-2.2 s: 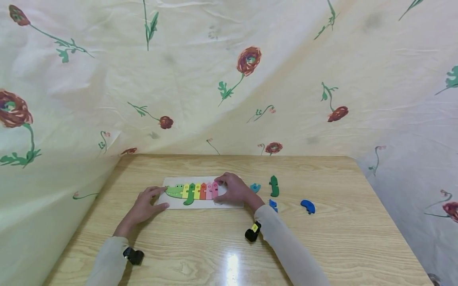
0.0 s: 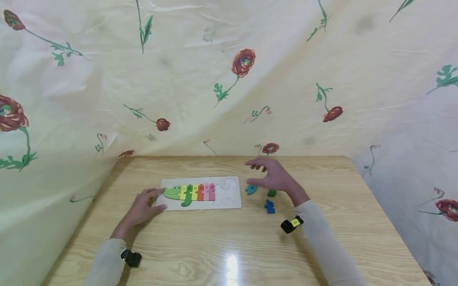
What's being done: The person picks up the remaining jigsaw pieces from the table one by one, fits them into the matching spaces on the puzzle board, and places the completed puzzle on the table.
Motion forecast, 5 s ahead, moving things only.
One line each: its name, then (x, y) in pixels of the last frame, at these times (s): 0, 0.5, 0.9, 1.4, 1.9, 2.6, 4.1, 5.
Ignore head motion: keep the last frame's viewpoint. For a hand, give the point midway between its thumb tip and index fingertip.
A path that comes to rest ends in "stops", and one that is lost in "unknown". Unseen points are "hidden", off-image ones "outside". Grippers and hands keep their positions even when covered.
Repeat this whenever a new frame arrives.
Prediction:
dark green crocodile leg puzzle piece: (272, 192) (272, 192) (272, 192) (272, 192) (272, 192) (271, 186) (275, 183) (264, 177)
right hand: (254, 173) (275, 173) (279, 176) (281, 181) (280, 183) (278, 186) (281, 183) (271, 178)

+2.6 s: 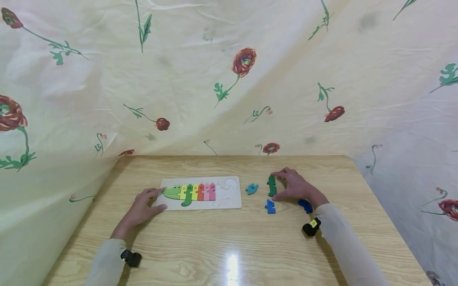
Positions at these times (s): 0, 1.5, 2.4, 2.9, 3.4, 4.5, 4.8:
dark green crocodile leg puzzle piece: (272, 186) (276, 183) (265, 178) (253, 179) (242, 180) (224, 187) (221, 189)
right hand: (279, 186) (282, 183) (272, 179) (260, 179) (249, 181) (231, 188) (228, 190)

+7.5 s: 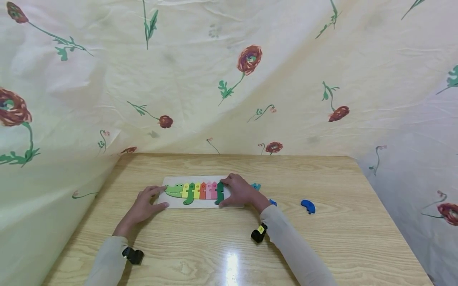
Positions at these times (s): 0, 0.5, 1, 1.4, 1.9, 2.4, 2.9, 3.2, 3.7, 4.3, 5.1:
right hand: (227, 194) (228, 190) (242, 178) (257, 176) (279, 179) (289, 190) (285, 201) (283, 204) (281, 207) stops

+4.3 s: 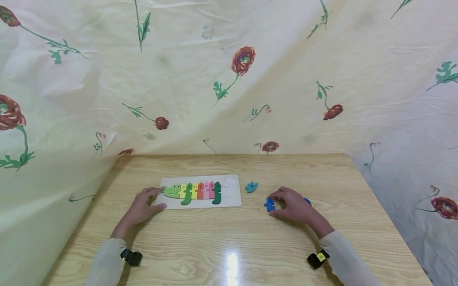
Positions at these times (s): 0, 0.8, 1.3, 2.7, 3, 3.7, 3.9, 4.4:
small blue crocodile body puzzle piece: (270, 204) (271, 203) (269, 195) (244, 183) (238, 183) (229, 187) (227, 188) (224, 189)
right hand: (276, 206) (278, 207) (276, 198) (251, 185) (245, 185) (235, 190) (234, 191) (231, 191)

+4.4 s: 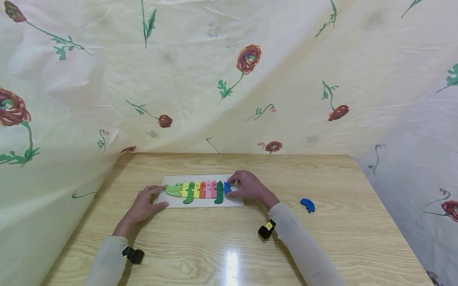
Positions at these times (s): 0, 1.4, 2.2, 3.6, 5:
right hand: (234, 191) (233, 192) (252, 176) (259, 188) (260, 189)

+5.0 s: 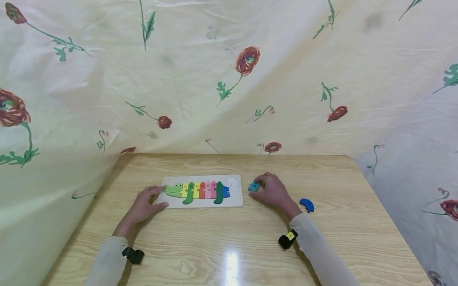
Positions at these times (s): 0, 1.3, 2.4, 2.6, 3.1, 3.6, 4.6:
teal puzzle piece: (255, 187) (247, 180) (236, 185) (235, 186) stops
right hand: (259, 189) (251, 180) (240, 188) (240, 188) (238, 190) (238, 191) (260, 181)

